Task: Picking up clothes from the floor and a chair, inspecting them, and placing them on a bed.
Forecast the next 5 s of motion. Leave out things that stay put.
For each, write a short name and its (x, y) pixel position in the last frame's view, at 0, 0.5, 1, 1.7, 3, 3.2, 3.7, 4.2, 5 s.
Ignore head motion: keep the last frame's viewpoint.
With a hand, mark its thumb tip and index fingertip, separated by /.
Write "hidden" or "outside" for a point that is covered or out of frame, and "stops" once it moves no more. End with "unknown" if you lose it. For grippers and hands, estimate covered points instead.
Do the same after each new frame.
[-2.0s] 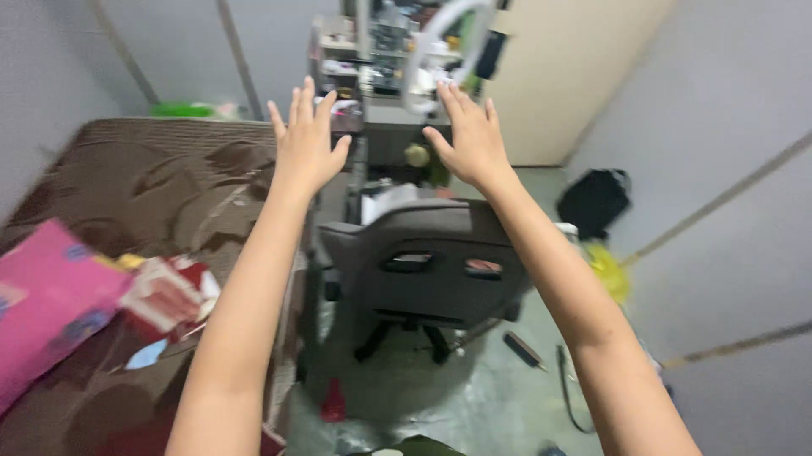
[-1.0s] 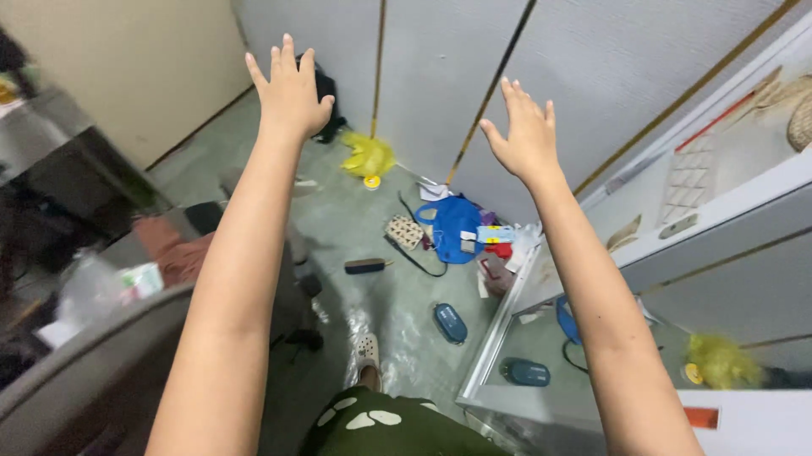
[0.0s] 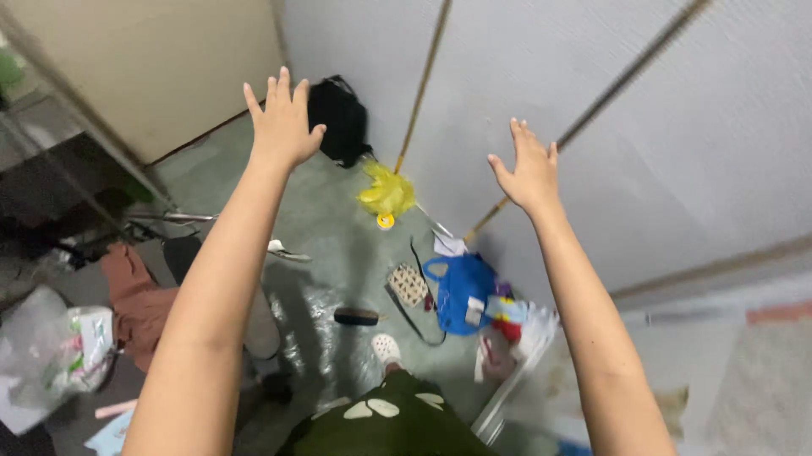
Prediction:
dusty-pink ribbed long-sleeve top: (140, 310) (140, 310) (140, 310) (140, 310) (89, 203) (5, 158) outside outside outside
left hand: (319, 133)/(299, 82) (173, 173)/(117, 144) (116, 268)/(54, 274) (101, 330)/(44, 351) outside outside outside outside unknown
right hand: (490, 160)/(515, 119) (343, 103)/(342, 62) (218, 164)/(200, 132) (172, 257)/(148, 238) (29, 181)/(55, 181) outside outside outside (52, 291)/(74, 290)

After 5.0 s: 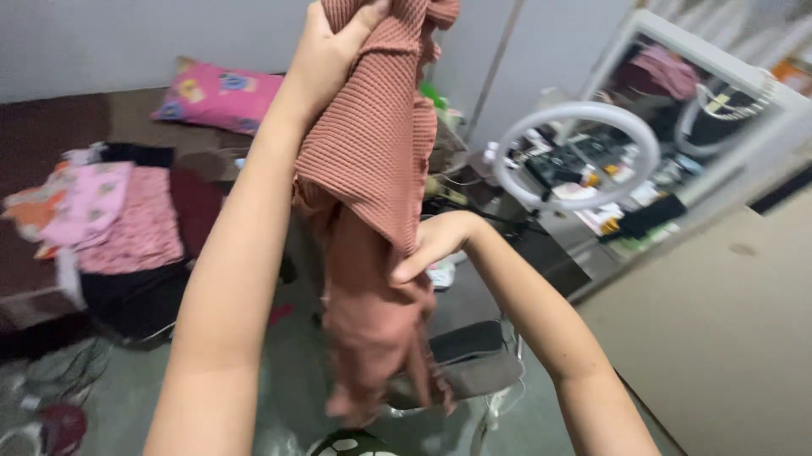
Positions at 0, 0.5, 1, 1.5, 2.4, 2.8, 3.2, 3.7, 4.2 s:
dusty-pink ribbed long-sleeve top: (370, 190) (135, 167) (14, 183) outside (30, 147) (120, 134) (155, 133) (93, 162) (96, 205)
left hand: (375, 2)/outside (37, 6)/(58, 3) outside outside outside (119, 114)/(82, 81) (125, 122)/(119, 106) (24, 48)/(61, 55) (86, 95)/(89, 81)
right hand: (401, 277)/(405, 287) (187, 175)/(175, 162) (109, 15)/(100, 25) (39, 75)/(45, 64) (77, 85)/(41, 68) (114, 44)/(89, 32) (131, 23)/outside (83, 54)/(95, 33) (71, 114)/(66, 83)

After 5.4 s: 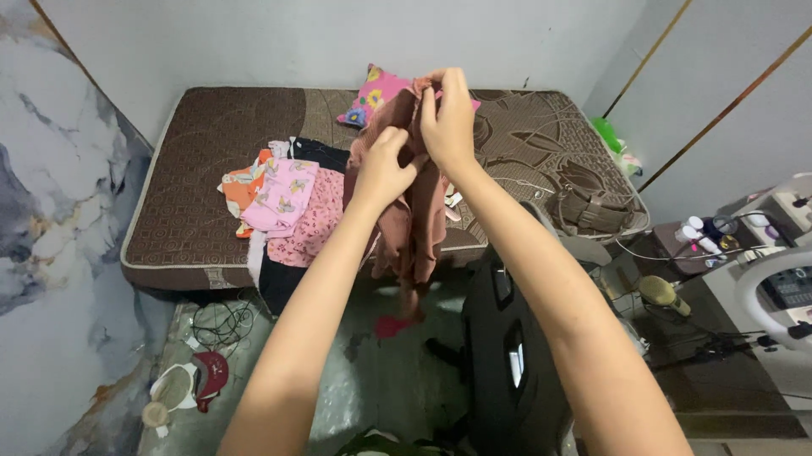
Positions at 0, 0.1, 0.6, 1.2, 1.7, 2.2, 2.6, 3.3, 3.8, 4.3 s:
dusty-pink ribbed long-sleeve top: (409, 209) (411, 212) (408, 208) (411, 209) (407, 211) (385, 219) (374, 188) (345, 158) (337, 167) (352, 202)
left hand: (423, 156)/(405, 141) (423, 175)/(403, 163) (392, 224)/(388, 205) (397, 231)/(392, 228) (418, 252)/(395, 218) (383, 96)/(391, 122) (358, 36)/(378, 63) outside/(318, 14) outside (306, 80)/(279, 95)
right hand: (429, 88)/(432, 78) (432, 85)/(434, 78) (431, 85)/(431, 75) (428, 78)/(429, 75) (412, 82)/(406, 78) (396, 98)/(406, 82) (388, 124)/(407, 86) (412, 161)/(412, 145) (351, 148)/(366, 118) (399, 98)/(405, 107)

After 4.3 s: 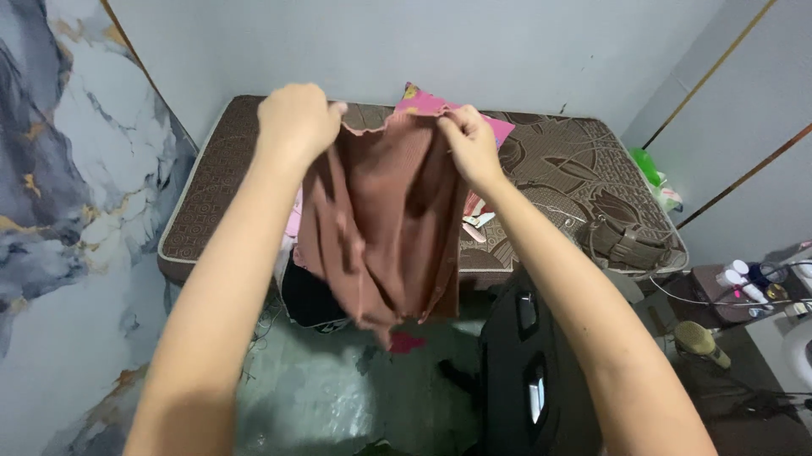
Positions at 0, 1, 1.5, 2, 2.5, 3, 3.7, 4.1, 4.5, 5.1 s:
dusty-pink ribbed long-sleeve top: (384, 215) (391, 238) (391, 232) (412, 234) (383, 256) (516, 214) (404, 226) (309, 188) (367, 228) (406, 241)
left hand: (355, 99)/(328, 111) (391, 161)/(403, 146) (394, 170)/(398, 147) (411, 164)/(415, 146) (426, 152)/(425, 135) (543, 270)/(557, 248) (357, 140)/(352, 122) (282, 155)/(283, 155) (400, 139)/(406, 131) (403, 185)/(401, 175)
right hand: (439, 121)/(444, 130) (419, 174)/(427, 159) (423, 172)/(421, 155) (434, 168)/(435, 143) (414, 166)/(410, 167) (399, 136)/(387, 108) (426, 175)/(403, 156) (483, 130)/(506, 118) (409, 172)/(414, 117) (433, 170)/(426, 115)

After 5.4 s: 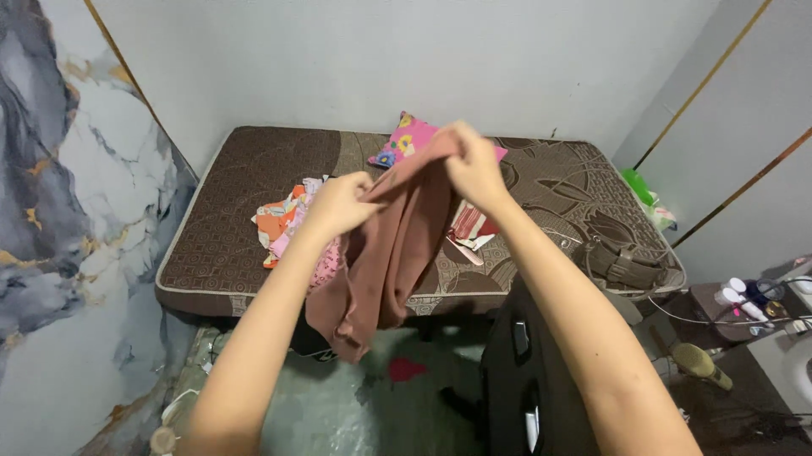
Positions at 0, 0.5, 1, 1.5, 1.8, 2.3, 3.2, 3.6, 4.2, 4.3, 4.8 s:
dusty-pink ribbed long-sleeve top: (387, 247) (380, 267) (408, 274) (406, 265) (403, 252) (400, 263) (413, 254) (398, 261) (403, 265) (410, 265) (400, 252)
left hand: (380, 206)/(369, 191) (394, 184)/(390, 170) (359, 182)/(369, 172) (378, 195)/(382, 185) (375, 191)/(379, 179) (376, 194)/(376, 180) (404, 194)/(400, 171) (383, 185)/(384, 166) (393, 187)/(397, 170) (406, 193)/(403, 177) (377, 179)/(379, 161)
right hand: (448, 164)/(431, 147) (396, 203)/(387, 173) (416, 198)/(416, 179) (415, 213)/(415, 199) (421, 187)/(413, 176) (420, 187)/(408, 169) (427, 187)/(423, 161) (410, 192)/(412, 163) (417, 194)/(419, 177) (425, 188)/(421, 171) (409, 191)/(404, 170)

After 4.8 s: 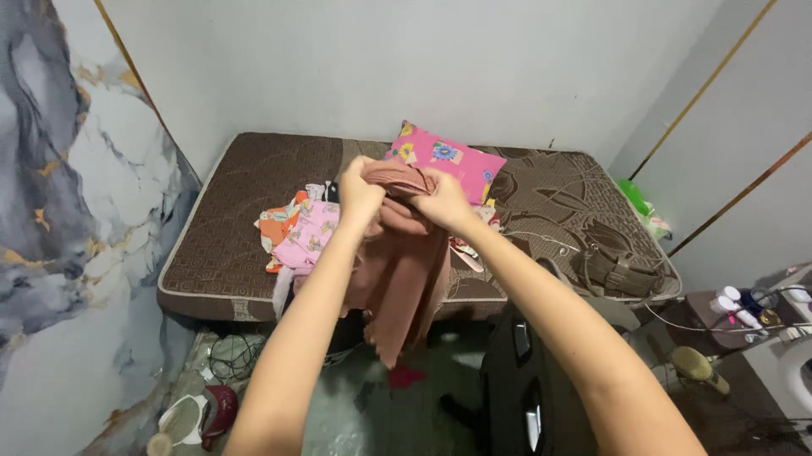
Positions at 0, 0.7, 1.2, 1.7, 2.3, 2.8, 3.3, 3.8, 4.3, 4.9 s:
dusty-pink ribbed long-sleeve top: (400, 260) (398, 265) (402, 257) (344, 231) (358, 266) (384, 259) (401, 236) (371, 255) (404, 282) (413, 276)
left hand: (377, 188)/(379, 170) (385, 193)/(393, 179) (394, 190)/(412, 188) (319, 177)/(312, 182) (361, 172)/(376, 178) (329, 184)/(333, 191) (306, 196)/(317, 201) (371, 187)/(377, 183) (369, 217)/(386, 238) (398, 238)/(400, 223)
right hand: (409, 200)/(403, 180) (407, 196)/(395, 191) (430, 166)/(417, 165) (512, 162)/(503, 159) (384, 202)/(383, 172) (433, 147)/(453, 164) (485, 130)/(487, 138) (397, 216)/(386, 206) (408, 180)/(402, 176) (418, 198)/(406, 204)

